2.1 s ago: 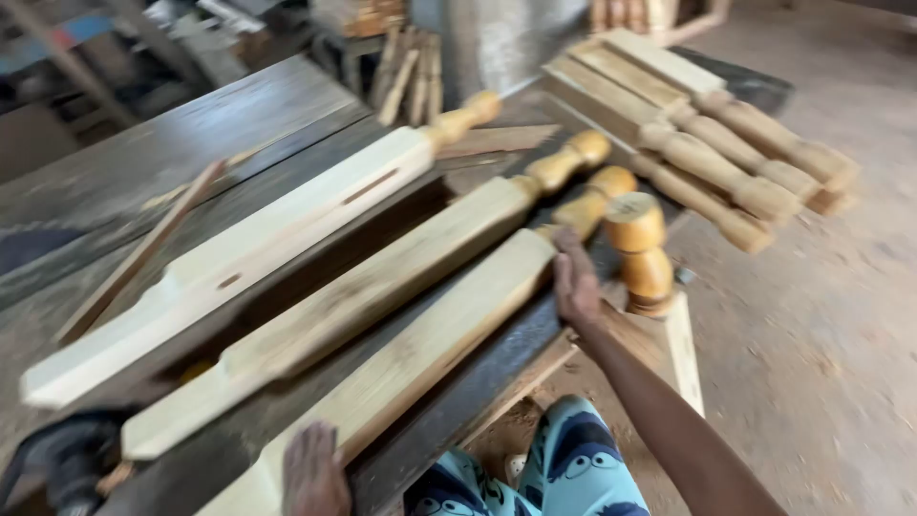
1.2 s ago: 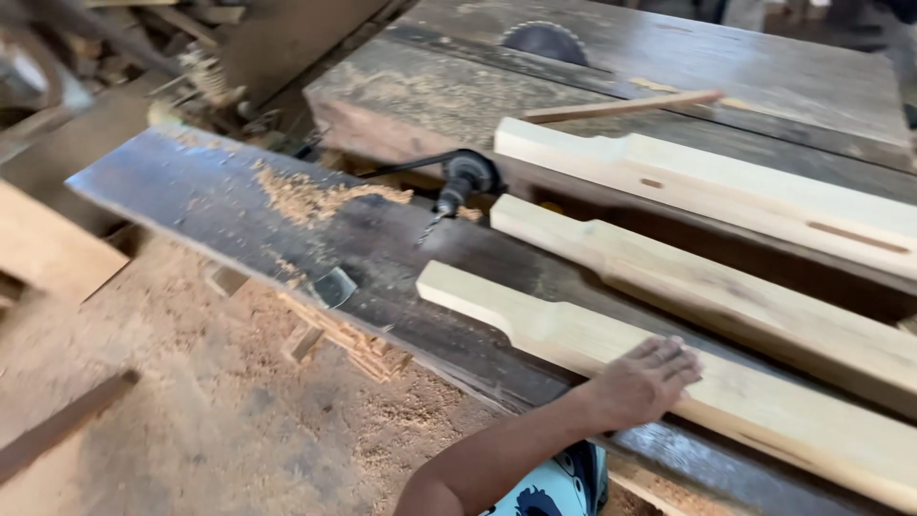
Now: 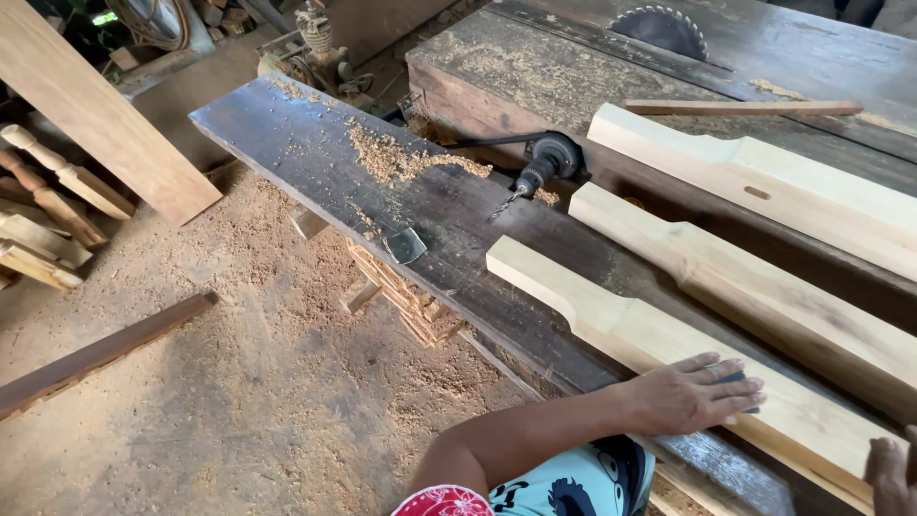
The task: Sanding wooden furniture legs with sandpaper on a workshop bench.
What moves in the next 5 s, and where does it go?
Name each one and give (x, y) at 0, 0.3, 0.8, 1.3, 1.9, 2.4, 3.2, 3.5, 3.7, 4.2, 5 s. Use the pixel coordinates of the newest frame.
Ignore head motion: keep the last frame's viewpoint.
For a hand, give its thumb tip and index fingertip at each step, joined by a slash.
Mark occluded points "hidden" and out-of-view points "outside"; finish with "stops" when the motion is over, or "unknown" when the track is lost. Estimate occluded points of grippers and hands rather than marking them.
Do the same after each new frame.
pale wooden furniture leg with turned varnished end: (795, 423) (797, 424) (807, 425) (790, 422) (802, 427) (800, 424) (814, 434) (820, 432) (825, 432) (811, 427) (811, 423)
small folded piece of dark sandpaper: (734, 384) (717, 379) (809, 412) (620, 316) (762, 411) (630, 323) (712, 366) (617, 300) (701, 340) (706, 326) (736, 360)
left hand: (732, 426)/(764, 396) (718, 417)/(748, 388) (806, 455)/(845, 427) (633, 346)/(651, 329) (756, 443)/(788, 416) (634, 343)/(649, 319) (720, 393)/(743, 379) (626, 322)/(644, 297) (709, 366)/(728, 346) (697, 346)/(735, 330) (748, 388)/(760, 366)

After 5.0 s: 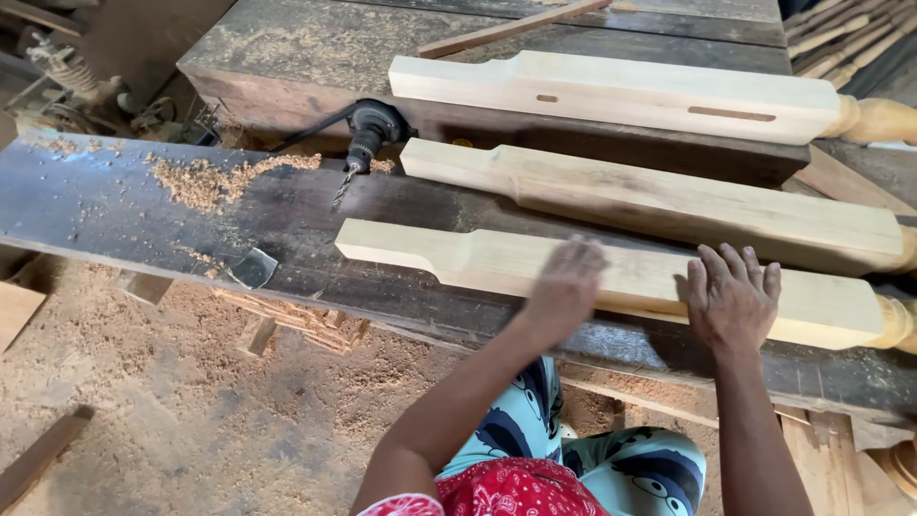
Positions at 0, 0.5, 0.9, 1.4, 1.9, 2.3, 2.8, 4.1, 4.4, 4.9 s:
pale wooden furniture leg with turned varnished end: (648, 284) (663, 278) (664, 282) (655, 279) (656, 279) (654, 280) (656, 293) (459, 243) (454, 245) (454, 249)
small folded piece of dark sandpaper: (580, 257) (486, 231) (488, 230) (487, 231) (490, 232) (492, 231) (533, 242) (408, 212) (449, 225) (502, 233)
left hand: (596, 276)/(600, 254) (496, 246)/(494, 220) (500, 247)/(498, 222) (501, 248)/(498, 223) (503, 249)/(500, 224) (504, 252)/(502, 226) (553, 253)/(554, 230) (417, 217)/(413, 201) (457, 230)/(452, 214) (515, 231)/(509, 224)
right hand: (697, 263)/(707, 246) (572, 278)/(596, 242) (593, 294)/(602, 258) (698, 300)/(736, 256) (559, 278)/(587, 231) (560, 279)/(583, 231) (717, 330)/(756, 272) (601, 282)/(641, 247) (641, 296)/(649, 260) (654, 273)/(659, 265)

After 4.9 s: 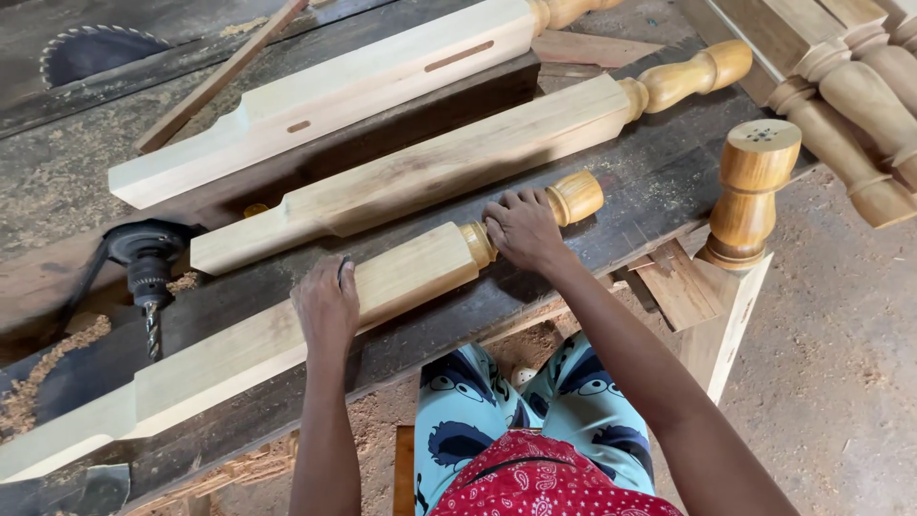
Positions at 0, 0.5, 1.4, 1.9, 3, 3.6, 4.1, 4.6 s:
pale wooden furniture leg with turned varnished end: (301, 322) (296, 326) (293, 325) (296, 328) (303, 321) (316, 314) stops
small folded piece of dark sandpaper: (338, 274) (336, 272) (337, 274) (340, 268) (342, 267) (478, 212) (246, 305) (255, 287)
left hand: (348, 265)/(339, 260) (345, 266)/(336, 260) (347, 268)/(337, 263) (347, 265)/(339, 259) (356, 263)/(348, 254) (471, 202)/(465, 224) (252, 296)/(257, 301) (271, 259)/(280, 288)
right hand: (488, 223)/(488, 213) (474, 291)/(479, 247) (457, 253)/(461, 222) (445, 236)/(453, 209) (485, 192)/(499, 198) stops

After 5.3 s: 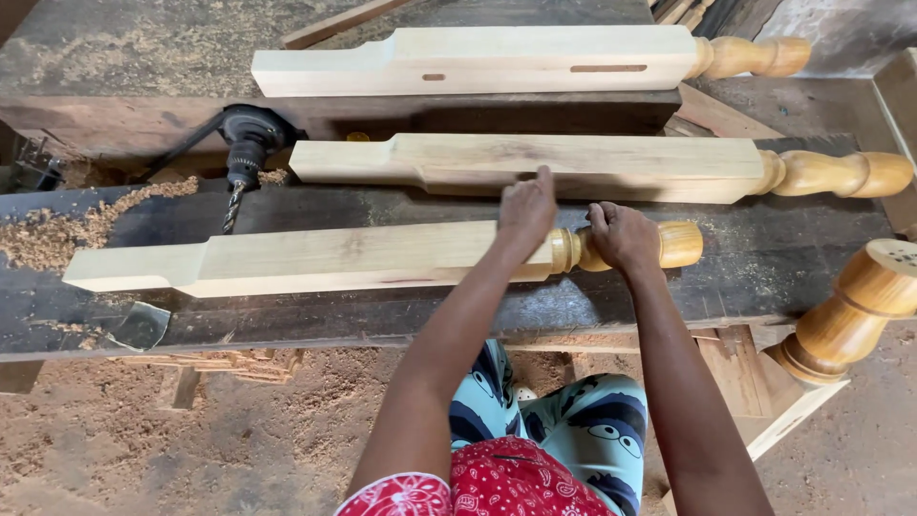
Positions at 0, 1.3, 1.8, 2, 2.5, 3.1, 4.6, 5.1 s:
small folded piece of dark sandpaper: (529, 193) (542, 199) (382, 203) (270, 207) (323, 217) (574, 218) (521, 231) (347, 223)
left hand: (538, 196)/(540, 186) (557, 194)/(559, 192) (398, 189)/(398, 201) (290, 195)/(292, 198) (336, 208)/(341, 212) (573, 208)/(569, 194) (561, 217)/(562, 211) (369, 211)/(368, 225)

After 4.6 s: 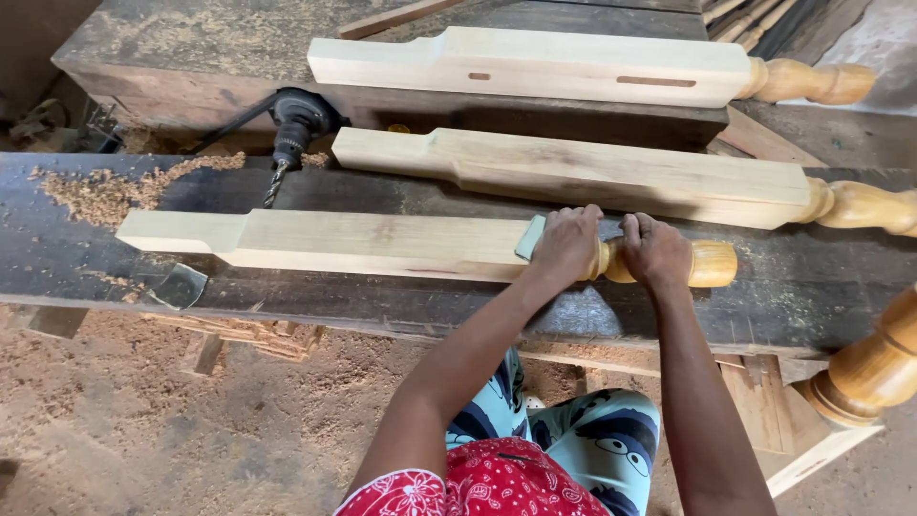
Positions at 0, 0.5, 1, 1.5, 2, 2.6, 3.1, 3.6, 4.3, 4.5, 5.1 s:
small folded piece of dark sandpaper: (552, 234) (383, 209) (326, 199) (571, 212) (331, 200) (517, 213) (463, 200) (312, 201) (560, 222) (519, 215) (291, 205)
left hand: (593, 224)/(595, 218) (406, 199)/(403, 213) (348, 184)/(346, 208) (596, 202)/(576, 220) (344, 198)/(343, 209) (536, 205)/(522, 229) (479, 196)/(474, 214) (331, 183)/(328, 208) (586, 217)/(571, 225) (538, 213)/(527, 221) (310, 192)/(309, 212)

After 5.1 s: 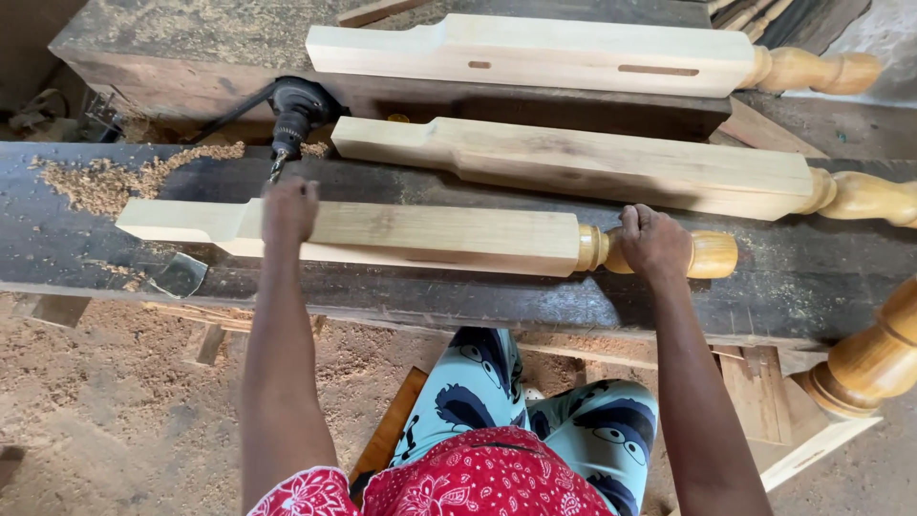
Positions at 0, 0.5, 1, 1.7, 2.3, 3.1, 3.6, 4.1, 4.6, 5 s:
small folded piece of dark sandpaper: (294, 196) (508, 220) (302, 200) (389, 222) (397, 214) (428, 208) (542, 225) (316, 198) (406, 200) (544, 223)
left hand: (313, 184)/(312, 204) (555, 209)/(550, 213) (323, 187)/(322, 204) (398, 168)/(404, 180) (401, 163)/(396, 194) (441, 165)/(428, 197) (564, 194)/(552, 190) (325, 165)/(330, 186) (415, 172)/(422, 198) (554, 191)/(547, 191)

